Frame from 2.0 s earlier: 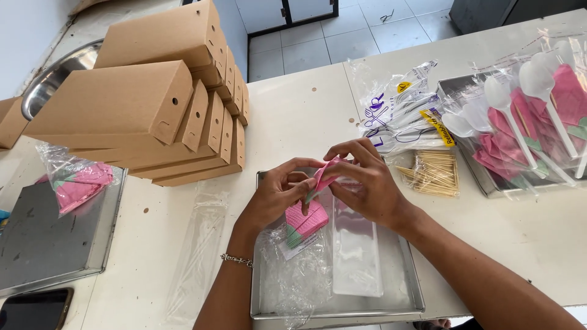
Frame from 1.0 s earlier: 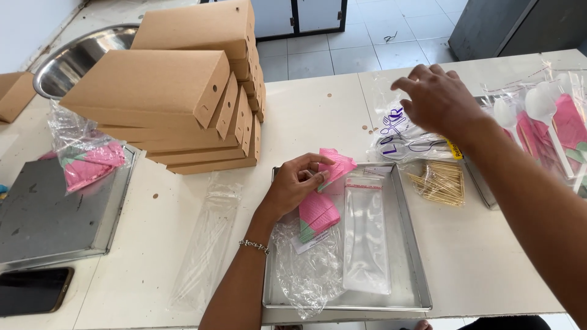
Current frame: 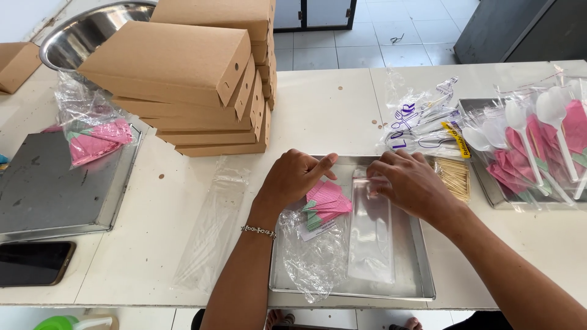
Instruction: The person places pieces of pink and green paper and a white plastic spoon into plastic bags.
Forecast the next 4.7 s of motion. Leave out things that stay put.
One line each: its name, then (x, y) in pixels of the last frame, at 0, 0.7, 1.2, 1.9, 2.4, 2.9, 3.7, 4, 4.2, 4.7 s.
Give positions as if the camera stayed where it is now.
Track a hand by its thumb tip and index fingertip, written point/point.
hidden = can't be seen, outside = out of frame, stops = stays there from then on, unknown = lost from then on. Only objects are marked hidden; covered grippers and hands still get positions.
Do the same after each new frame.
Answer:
pink and green folded paper: (327, 195) (327, 195) (327, 195) (327, 195) (327, 195) (327, 195) (334, 198) (386, 155) (401, 147) (394, 137)
clear plastic bag: (371, 227) (369, 218) (336, 195) (326, 191) (327, 192) (315, 197) (309, 189) (312, 192) stops
left hand: (335, 155)/(317, 189) (333, 153)/(336, 166) (326, 150)/(359, 158) (343, 180)/(342, 181) (345, 185)/(342, 181) (339, 183)/(338, 181) (328, 170)/(328, 170) (334, 174)/(332, 175) (336, 177)/(334, 178) (339, 178)/(334, 184)
right hand: (371, 192)/(367, 173) (378, 160)/(371, 157) (368, 149)/(359, 138) (363, 156)/(371, 131) (361, 173)/(357, 148) (354, 170)/(354, 179) (346, 184)/(339, 176) (386, 154)/(380, 138) (402, 139)/(389, 133) (383, 148)/(380, 129)

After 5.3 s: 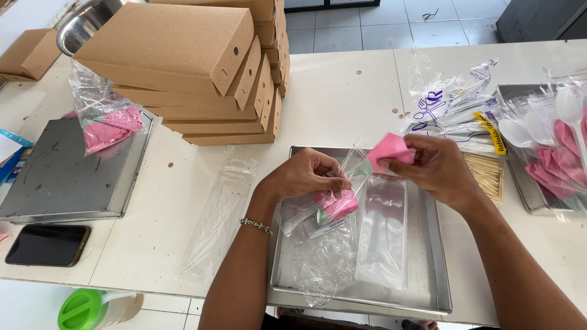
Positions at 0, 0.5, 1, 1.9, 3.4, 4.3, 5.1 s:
pink and green folded paper: (387, 154) (366, 161) (361, 162) (365, 155) (348, 147) (344, 132) (326, 129)
clear plastic bag: (323, 195) (322, 201) (326, 202) (320, 182) (335, 145) (339, 141) (340, 139)
left hand: (349, 186)/(346, 186) (344, 179)/(340, 182) (346, 181)/(343, 184) (341, 161)/(354, 162) (334, 137)/(339, 134) (342, 143)/(348, 144) (323, 128)/(336, 134)
right hand: (386, 169)/(386, 156) (376, 166)/(374, 177) (375, 164)/(366, 177) (376, 169)/(369, 167) (362, 166)/(351, 158) (361, 170)/(353, 136) (375, 173)/(363, 156)

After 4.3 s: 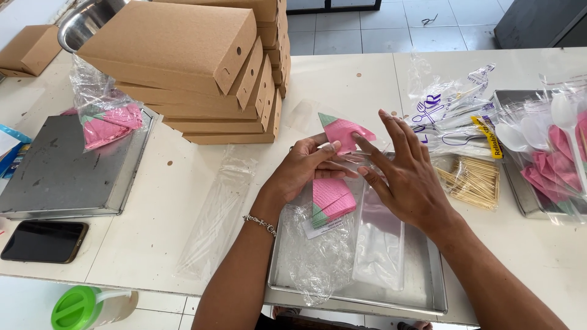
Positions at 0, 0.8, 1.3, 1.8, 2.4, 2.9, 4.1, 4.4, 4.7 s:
pink and green folded paper: (345, 133) (328, 129) (332, 130) (329, 130) (328, 129) (337, 133) (351, 149) (347, 152) (334, 138)
clear plastic bag: (339, 142) (340, 140) (344, 144) (341, 144) (341, 139) (345, 138) (358, 157) (356, 157) (352, 144)
wooden toothpick: hidden hidden hidden (424, 135) (365, 151) (366, 143) (350, 145) (349, 149) (336, 137)
left hand: (342, 144)/(348, 146) (324, 129)/(336, 136) (326, 128)/(342, 137) (324, 129)/(338, 135) (323, 125)/(337, 136) (335, 133)/(338, 148) (353, 152)/(352, 171) (343, 150)/(349, 142) (329, 133)/(333, 125)
right hand: (361, 171)/(354, 137) (375, 174)/(364, 157) (452, 170)/(442, 172) (439, 140)/(437, 134) (391, 156)/(385, 148) (382, 151)/(383, 143) (369, 164)/(377, 139) (375, 167)/(375, 143) (390, 162)/(387, 137)

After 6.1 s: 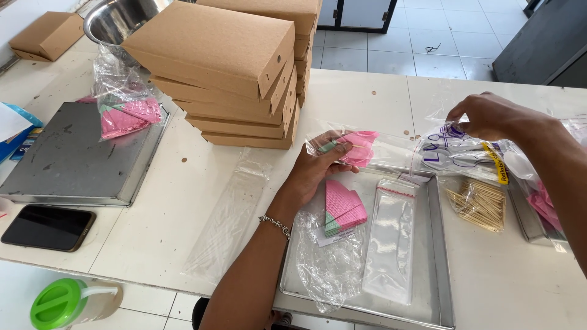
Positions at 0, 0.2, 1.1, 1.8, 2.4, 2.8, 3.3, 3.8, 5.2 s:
pink and green folded paper: (354, 147) (355, 147) (352, 148) (349, 150) (348, 148) (354, 143) (357, 143) (354, 140) (376, 146)
clear plastic bag: (371, 149) (371, 150) (368, 152) (365, 154) (363, 151) (370, 146) (374, 146) (374, 144) (400, 146)
white plastic spoon: hidden hidden hidden hidden (532, 92) (474, 148) (446, 148) (391, 151) (405, 151)
left hand: (352, 144)/(347, 146) (352, 145)/(350, 145) (351, 145)/(348, 145) (350, 146)/(348, 145) (349, 144)/(346, 144) (349, 140)/(349, 138) (348, 141)/(348, 137) (345, 140)/(347, 130) (356, 150)/(360, 137)
right hand: (463, 127)/(447, 121) (470, 133)/(443, 127) (467, 121)/(451, 117) (475, 112)/(454, 100) (562, 79)/(555, 86) (497, 139)/(497, 138) (475, 138)/(479, 134) (416, 144)/(410, 138) (427, 151)/(450, 137)

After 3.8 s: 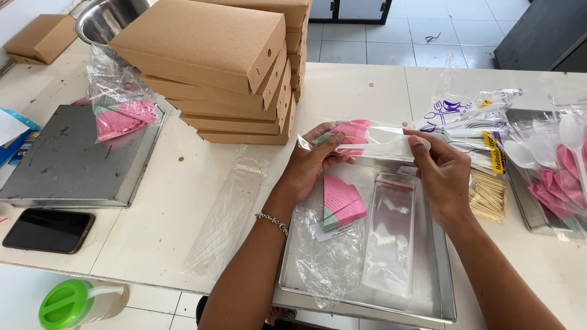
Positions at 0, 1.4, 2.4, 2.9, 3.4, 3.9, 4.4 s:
pink and green folded paper: (347, 137) (365, 143) outside outside stops
clear plastic bag: (367, 140) (395, 142) outside outside stops
white plastic spoon: (385, 147) (401, 146) outside outside stops
clear plastic bag: (390, 236) (390, 236) (390, 236) (390, 236) (390, 236) (390, 233) (377, 172)
left hand: (341, 136)/(343, 125) (353, 146)/(356, 133) (361, 151)/(368, 145) (363, 153)/(369, 146) (357, 150)/(363, 139) (356, 149)/(362, 139) (359, 149)/(368, 144)
right hand: (413, 138)/(407, 132) (425, 145)/(449, 129) outside (515, 164)/(521, 139) (393, 199)/(391, 186) (398, 188)/(397, 179) (405, 159)/(406, 131)

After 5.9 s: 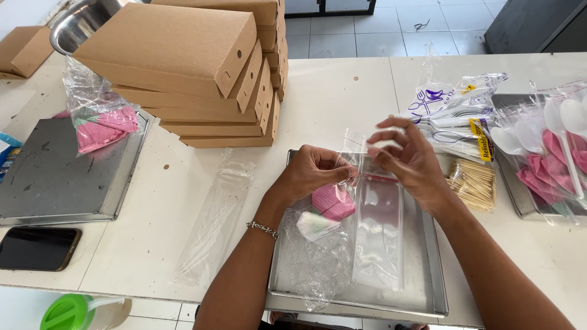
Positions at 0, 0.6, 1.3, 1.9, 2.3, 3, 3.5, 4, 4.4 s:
clear plastic bag: (334, 188) (331, 192) (338, 190) (337, 196) (335, 197) (337, 189) (338, 141) (340, 135) (333, 140)
pink and green folded paper: (332, 204) (332, 204) (332, 204) (332, 204) (332, 204) (332, 204) (332, 204) (330, 202) (390, 159)
left hand: (354, 172)/(353, 172) (358, 177)/(356, 176) (356, 183)/(362, 170) (353, 186)/(355, 179) (351, 183)/(353, 186) (355, 177)/(360, 182) (330, 140)/(337, 148) (328, 138)/(333, 146) (329, 143)/(340, 135)
right hand: (373, 154)/(379, 126) (366, 171)/(359, 165) (366, 171)/(362, 176) (366, 171)/(354, 178) (362, 183)/(349, 185) (358, 188)/(348, 188) (378, 155)/(376, 150) (337, 198)/(327, 195) (394, 150)/(383, 139)

